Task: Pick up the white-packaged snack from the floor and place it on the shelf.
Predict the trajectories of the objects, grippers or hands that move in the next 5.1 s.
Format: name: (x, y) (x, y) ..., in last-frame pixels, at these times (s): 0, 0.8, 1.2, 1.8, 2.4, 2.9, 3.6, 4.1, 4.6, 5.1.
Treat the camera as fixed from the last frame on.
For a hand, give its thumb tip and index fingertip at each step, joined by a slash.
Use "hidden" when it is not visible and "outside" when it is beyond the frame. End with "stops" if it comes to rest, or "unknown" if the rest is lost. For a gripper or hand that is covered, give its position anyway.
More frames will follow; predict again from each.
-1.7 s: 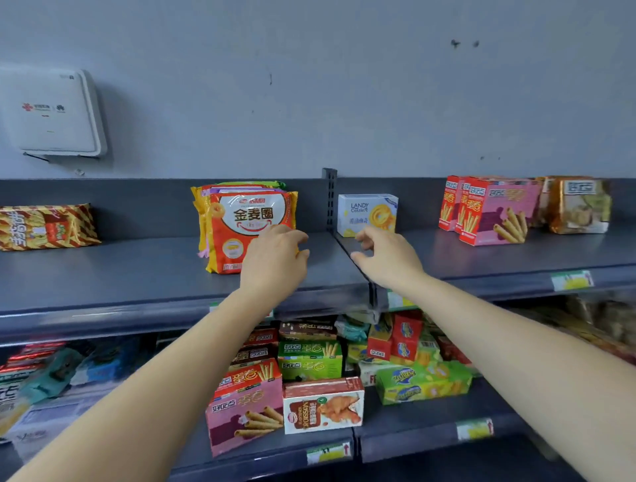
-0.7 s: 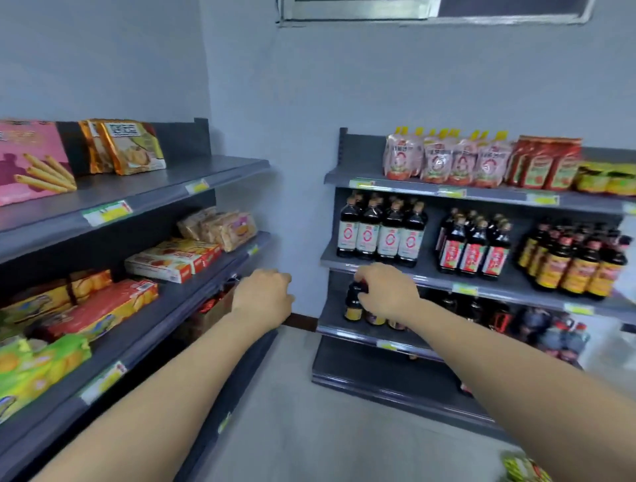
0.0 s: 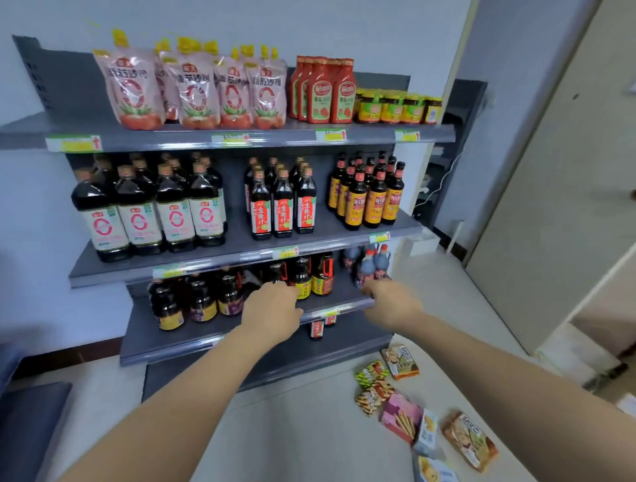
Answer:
white Landy Castle cookie box: (426, 431) (426, 431) (426, 431) (426, 431) (440, 417) (449, 349) (439, 253) (360, 226) (227, 223) (23, 237)
left hand: (301, 303)/(293, 299) (411, 290)/(407, 290) (426, 325)/(424, 327) (423, 402)/(424, 401) (431, 406)/(437, 400) (434, 335)/(437, 332) (421, 244)/(414, 239) (340, 223)/(331, 216) (191, 223)/(176, 216) outside
right hand: (368, 306)/(360, 293) (457, 310)/(455, 305) (462, 343)/(462, 342) (426, 417)/(438, 424) (433, 419)/(450, 426) (461, 340)/(471, 349) (458, 245)/(458, 244) (376, 213)/(376, 209) (247, 198)/(245, 193) (53, 190)/(44, 186)

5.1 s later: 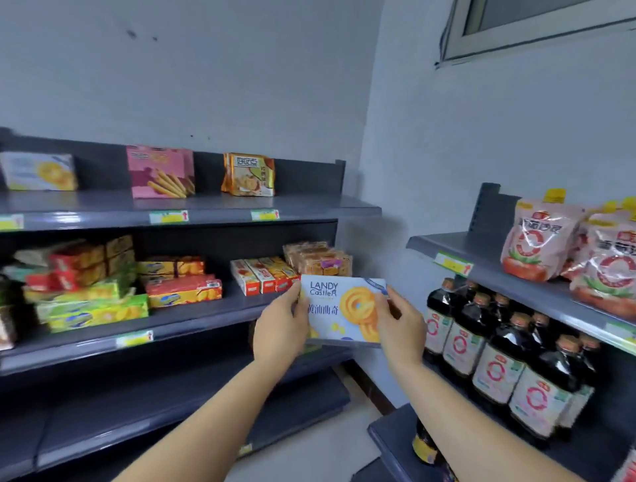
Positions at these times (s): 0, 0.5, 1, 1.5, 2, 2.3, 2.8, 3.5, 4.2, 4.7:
white Landy Castle cookie box: (343, 310) (161, 279) outside outside outside (9, 161) (27, 170) (29, 169) (29, 169) hidden
left hand: (304, 294)/(300, 276) (106, 272)/(105, 256) outside outside outside outside (1, 163)/(10, 159) (13, 151)/(12, 140) (147, 218)/(156, 220) (320, 355)/(338, 348)
right hand: (382, 293)/(385, 286) (205, 251)/(212, 242) (6, 204)/(29, 198) outside/(7, 159) (31, 153)/(33, 150) (51, 157)/(48, 154) (63, 173)/(67, 162) (68, 166)/(79, 160) (187, 230)/(198, 229) (371, 422)/(396, 418)

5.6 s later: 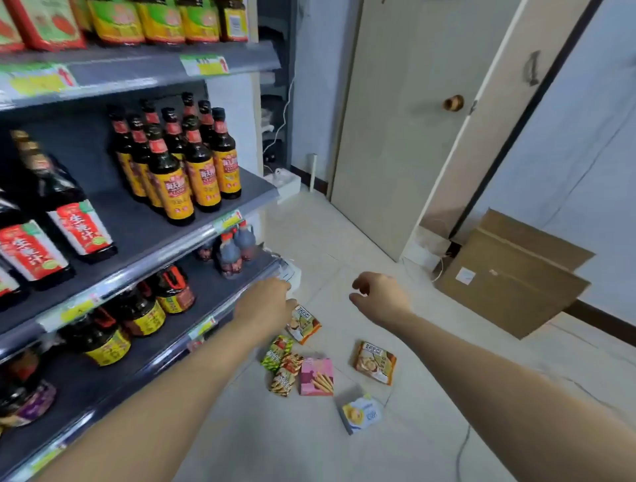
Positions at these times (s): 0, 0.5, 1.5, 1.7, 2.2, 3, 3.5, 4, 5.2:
white Landy Castle cookie box: (361, 413) (361, 413) (359, 402) (354, 394) (362, 364) (309, 236) (241, 218) outside hidden
left hand: (292, 296)/(285, 297) (355, 323)/(352, 325) (353, 402)/(355, 379) (346, 392)/(344, 377) (346, 358)/(347, 351) (285, 238)/(284, 239) (211, 234)/(199, 231) outside unknown
right hand: (352, 292)/(352, 284) (398, 326)/(397, 325) (368, 394)/(369, 397) (369, 395)/(370, 396) (375, 366)/(377, 366) (324, 224)/(326, 218) (252, 195)/(248, 188) outside unknown

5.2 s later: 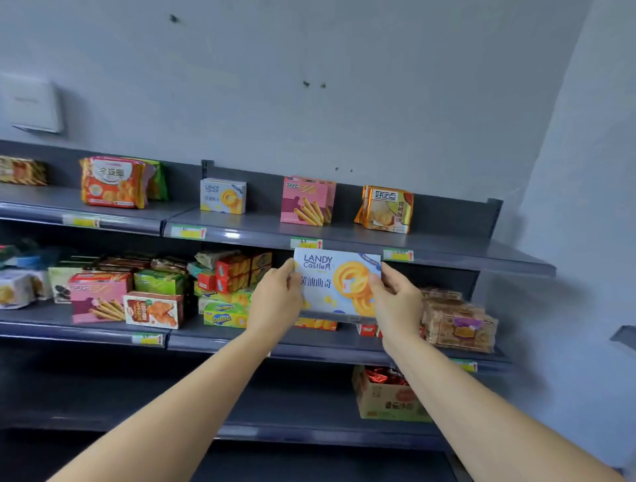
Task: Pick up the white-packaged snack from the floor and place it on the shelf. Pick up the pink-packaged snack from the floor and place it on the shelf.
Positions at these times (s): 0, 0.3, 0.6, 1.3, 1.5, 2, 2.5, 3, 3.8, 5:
white Landy Castle cookie box: (337, 284) (280, 240) (245, 210) (206, 186) (199, 188) (191, 189) (194, 191) (188, 191) hidden hidden
left hand: (294, 269)/(299, 271) (247, 228)/(246, 219) (217, 200)/(217, 194) (182, 181)/(191, 185) (178, 185)/(188, 187) (182, 190)/(185, 186) (185, 186)/(188, 175) (240, 206)/(251, 202) outside unknown
right hand: (374, 273)/(379, 261) (314, 233)/(320, 224) (276, 205)/(280, 197) (231, 188)/(232, 179) (224, 190)/(224, 181) (216, 197)/(222, 187) (218, 198)/(229, 191) (258, 214)/(270, 209) outside unknown

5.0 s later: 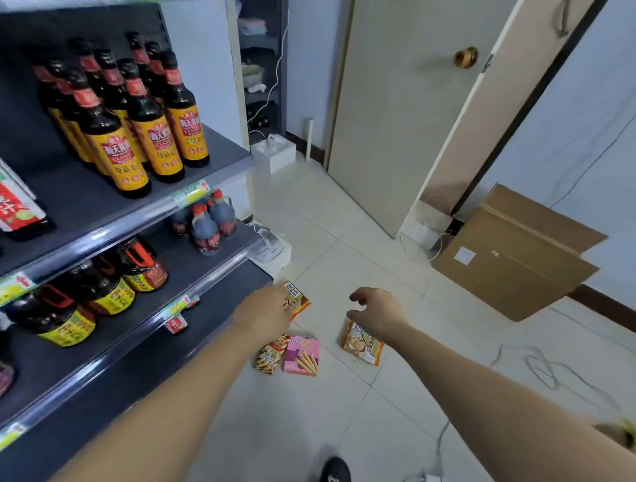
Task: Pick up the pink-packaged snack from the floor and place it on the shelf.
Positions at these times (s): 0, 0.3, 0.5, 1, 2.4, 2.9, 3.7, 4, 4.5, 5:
pink egg roll box: (302, 356) (302, 356) (302, 356) (302, 356) (315, 225) (274, 171) hidden hidden hidden hidden
left hand: (287, 305)/(282, 309) (303, 302)/(301, 301) (302, 307)/(301, 308) (297, 334)/(295, 337) (302, 222)/(305, 214) (258, 184)/(249, 164) unknown
right hand: (348, 310)/(350, 296) (349, 307)/(347, 299) (342, 306)/(341, 301) (323, 336)/(325, 333) (331, 217)/(327, 215) (297, 152)/(289, 150) unknown

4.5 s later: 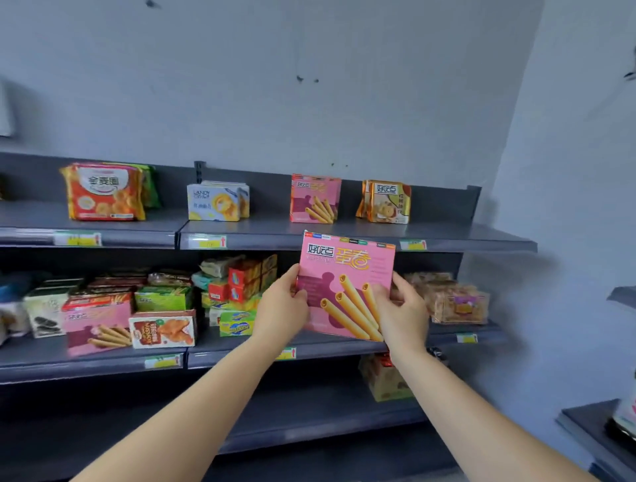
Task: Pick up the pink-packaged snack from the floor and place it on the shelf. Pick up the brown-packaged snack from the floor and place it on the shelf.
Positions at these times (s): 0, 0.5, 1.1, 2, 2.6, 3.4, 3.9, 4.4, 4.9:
pink egg roll box: (345, 286) (317, 235) (333, 200) (328, 201) (329, 199) hidden hidden hidden hidden
left hand: (300, 288)/(300, 259) (283, 236)/(286, 218) (307, 202)/(304, 188) (310, 209)/(304, 198) (358, 203)/(356, 187) (574, 400)/(582, 393) outside unknown
right hand: (379, 280)/(382, 268) (344, 231)/(345, 224) (352, 197)/(352, 192) (343, 204)/(346, 195) (383, 216)/(386, 209) outside unknown

